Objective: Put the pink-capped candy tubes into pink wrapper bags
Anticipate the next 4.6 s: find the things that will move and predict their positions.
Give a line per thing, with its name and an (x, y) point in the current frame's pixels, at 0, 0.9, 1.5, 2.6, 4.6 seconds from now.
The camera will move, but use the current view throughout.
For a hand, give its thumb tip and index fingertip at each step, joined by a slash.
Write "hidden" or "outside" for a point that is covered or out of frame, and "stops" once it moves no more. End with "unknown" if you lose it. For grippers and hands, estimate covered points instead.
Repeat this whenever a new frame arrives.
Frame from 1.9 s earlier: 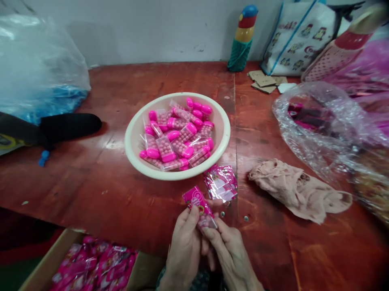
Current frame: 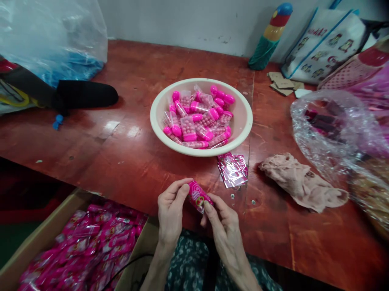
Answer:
candy tube in pink wrapper: (199, 197) (197, 200) (188, 197) (65, 229) hidden
left hand: (190, 186)/(192, 182) (187, 183)/(192, 190) (178, 183)/(183, 189) (69, 218)/(57, 220) (202, 194)/(214, 188)
right hand: (205, 203)/(197, 200) (214, 194)/(205, 193) (213, 197)/(209, 186) (190, 212)/(185, 203) (290, 184)/(294, 175)

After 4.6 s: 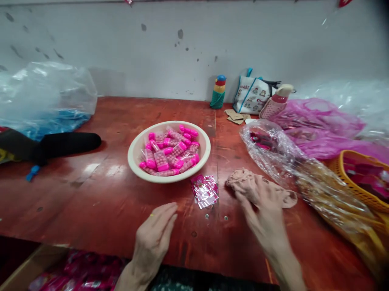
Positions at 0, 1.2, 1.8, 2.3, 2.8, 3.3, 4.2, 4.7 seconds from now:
pink wrapper bag: hidden hidden (201, 189) (199, 186) (199, 186) (200, 188) (195, 202) (191, 200)
left hand: (171, 218)/(179, 208) (195, 197)/(198, 188) (195, 195)/(198, 192) (201, 184)/(202, 187) unknown
right hand: (247, 194)/(249, 185) (207, 190)/(204, 192) (209, 190)/(205, 193) (208, 196)/(202, 195) (217, 192)/(214, 191) (211, 199)/(204, 198) (204, 204)/(203, 213) (200, 206)/(197, 214)

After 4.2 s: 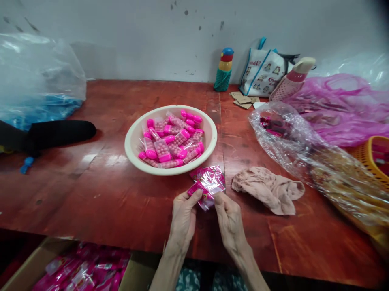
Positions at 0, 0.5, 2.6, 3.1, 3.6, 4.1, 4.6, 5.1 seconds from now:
pink wrapper bag: (202, 195) (197, 192) (125, 194) (150, 198) (160, 197) (170, 196) (177, 198) (176, 194)
pink-capped candy tube: hidden hidden (181, 126) (176, 209) (180, 219) (188, 218) stops
left hand: (203, 191)/(204, 189) (196, 196)/(188, 185) (115, 188)/(116, 189) (142, 190)/(145, 190) (158, 193)/(151, 183) (179, 203)/(180, 199) (186, 205)/(189, 203) (180, 199)/(188, 202)
right hand: (212, 197)/(210, 206) (207, 199)/(204, 208) (179, 114)/(179, 118) (170, 198)/(174, 187) (171, 210)/(175, 202) (181, 215)/(191, 193) (188, 217)/(195, 186) (187, 221)/(189, 208)

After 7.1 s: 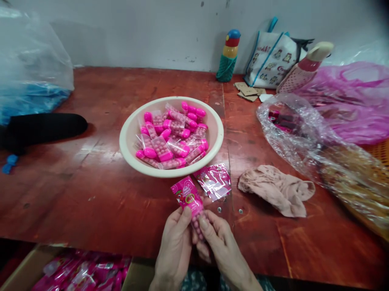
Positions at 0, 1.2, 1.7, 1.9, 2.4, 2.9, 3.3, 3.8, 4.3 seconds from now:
pink wrapper bag: (187, 196) (196, 193) (193, 195) (194, 193) (198, 191) (225, 194) (220, 202) (214, 193) (218, 191)
pink-capped candy tube: (198, 221) (204, 216) (204, 216) (202, 213) (204, 211) (214, 215) (214, 217) (207, 210) (210, 209)
left hand: (195, 205)/(203, 201) (197, 205)/(206, 205) (200, 204)/(207, 204) (201, 207)/(208, 205) (201, 207)/(206, 201) (218, 219)/(220, 213) (213, 216)/(216, 214) (211, 212)/(205, 204) (213, 210)/(212, 209)
right hand: (200, 218)/(194, 230) (203, 216)/(197, 228) (202, 222)/(200, 218) (203, 217)/(195, 218) (210, 213)/(200, 217) (225, 199)/(219, 209) (205, 208)/(207, 215) (213, 206)/(206, 216) (215, 202)/(211, 209)

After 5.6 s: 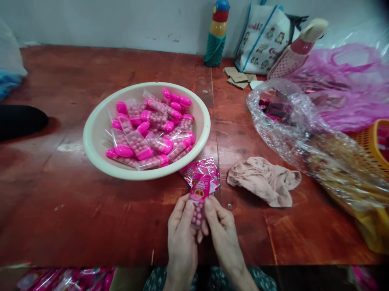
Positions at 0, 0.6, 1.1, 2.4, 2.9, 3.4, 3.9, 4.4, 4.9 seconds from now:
pink wrapper bag: (200, 188) (201, 198) (179, 192) (168, 205) (166, 209) (170, 208) (184, 192) (192, 193) (195, 196)
pink-capped candy tube: (196, 210) (200, 208) (187, 212) (177, 224) (174, 226) (177, 224) (188, 209) (194, 214) (191, 211)
left hand: (196, 201)/(196, 199) (201, 206)/(202, 198) (185, 191)/(192, 190) (172, 204)/(183, 211) (171, 204)/(181, 208) (180, 219)/(195, 222) (188, 211)/(186, 220) (195, 212)/(187, 205) (196, 208)/(196, 204)
right hand: (205, 202)/(194, 213) (202, 216)/(197, 201) (191, 231)/(190, 211) (192, 255)/(176, 235) (185, 249)/(175, 233) (186, 237)/(179, 222) (197, 211)/(191, 222) (200, 201)/(194, 204) (196, 210)/(191, 212)

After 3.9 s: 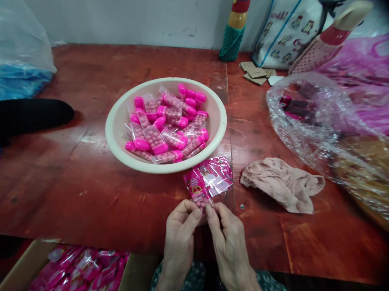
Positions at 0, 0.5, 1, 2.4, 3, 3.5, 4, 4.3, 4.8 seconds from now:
pink wrapper bag: (197, 188) (206, 190) (208, 193) (205, 189) (200, 193) (201, 197) (200, 198) (195, 200) (195, 204)
pink-capped candy tube: (201, 205) (208, 211) (204, 208) (213, 210) (206, 210) (205, 206) (203, 203) (198, 205) (197, 208)
left hand: (201, 208)/(199, 216) (208, 209)/(200, 202) (210, 206)/(209, 201) (209, 192)/(214, 197) (203, 192)/(213, 191) (201, 196)/(215, 194) (200, 192)/(202, 184) (193, 191)/(188, 182) (194, 197)/(189, 187)
right hand: (210, 209)/(204, 219) (214, 198)/(207, 201) (209, 207)/(203, 208) (210, 219)/(208, 231) (204, 227)/(199, 223) (204, 220)/(199, 219) (206, 217)/(200, 225) (200, 219)/(199, 223) (204, 217)/(199, 227)

